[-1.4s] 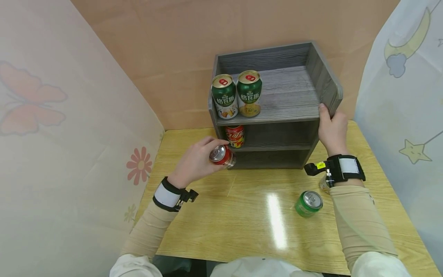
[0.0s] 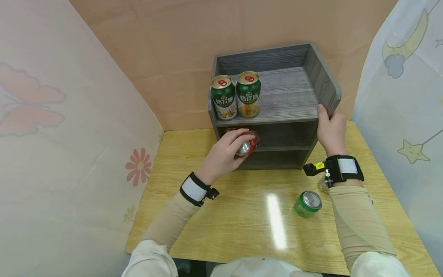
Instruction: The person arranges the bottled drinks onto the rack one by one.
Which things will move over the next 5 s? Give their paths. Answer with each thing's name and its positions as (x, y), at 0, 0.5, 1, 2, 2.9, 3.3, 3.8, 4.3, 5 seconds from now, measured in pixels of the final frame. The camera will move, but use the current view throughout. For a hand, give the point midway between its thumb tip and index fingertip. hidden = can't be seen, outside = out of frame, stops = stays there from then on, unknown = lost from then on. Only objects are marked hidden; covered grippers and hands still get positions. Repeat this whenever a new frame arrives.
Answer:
red Coca-Cola can: (247, 144) (252, 144) (255, 142) (256, 139) stops
left hand: (254, 146) (260, 147) (263, 144) (263, 139) (263, 134) (260, 133) stops

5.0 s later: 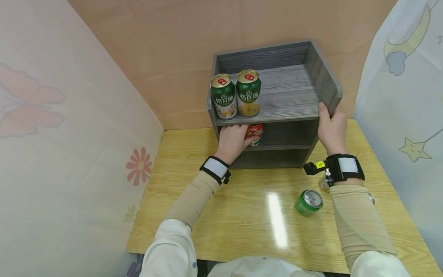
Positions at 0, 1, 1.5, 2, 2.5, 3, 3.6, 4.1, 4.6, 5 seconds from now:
small green Sprite can: (309, 203) (309, 203) (309, 203) (309, 203) (309, 203) (312, 204) (312, 203) (309, 201) (304, 196) (296, 191)
left hand: (257, 131) (264, 136) (287, 155) (308, 185) (319, 207) (323, 207) (323, 206) (318, 204) (313, 200) (305, 194)

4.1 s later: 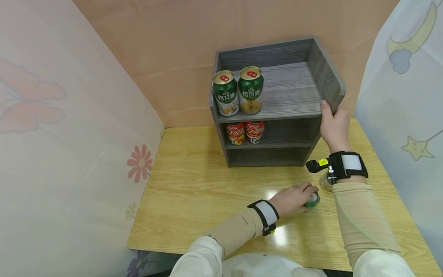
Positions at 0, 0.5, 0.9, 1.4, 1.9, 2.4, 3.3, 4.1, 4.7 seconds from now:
small green Sprite can: (310, 199) (306, 194) (298, 189) (283, 179) (266, 170) (253, 163) (246, 159) (244, 156) (243, 155)
left hand: (320, 202) (314, 198) (306, 192) (291, 181) (274, 171) (260, 163) (250, 159) (248, 154) (246, 156)

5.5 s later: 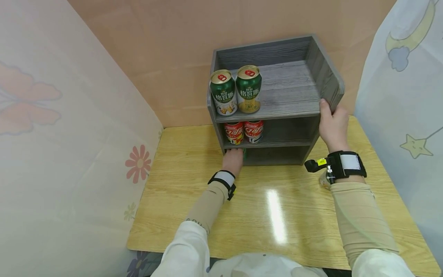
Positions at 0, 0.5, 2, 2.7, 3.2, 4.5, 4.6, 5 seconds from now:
left hand: (244, 156) (244, 156) (245, 155) (218, 115) (220, 112) (220, 116) stops
right hand: (328, 102) (328, 101) (328, 101) (328, 101) (328, 100) (346, 113) (349, 118) (351, 138)

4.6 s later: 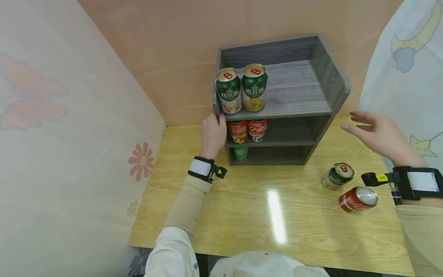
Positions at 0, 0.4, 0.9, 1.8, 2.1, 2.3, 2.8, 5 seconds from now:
green and white kvass can: (338, 176) (338, 176) (338, 176) (333, 176) (333, 176) (333, 175) (341, 162) hidden
right hand: (354, 118) (355, 138) (344, 162) (343, 175) (343, 176) (343, 174) (355, 156) unknown

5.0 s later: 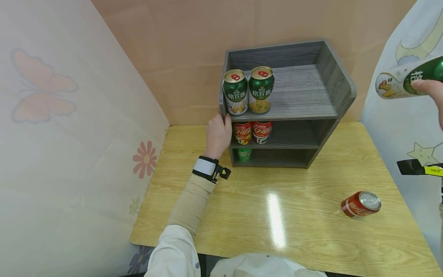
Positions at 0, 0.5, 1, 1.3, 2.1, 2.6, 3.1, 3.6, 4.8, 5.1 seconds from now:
green and white kvass can: hidden hidden (399, 54) (388, 49) (347, 53) (324, 64) (311, 71) (302, 79) (290, 89) (288, 89)

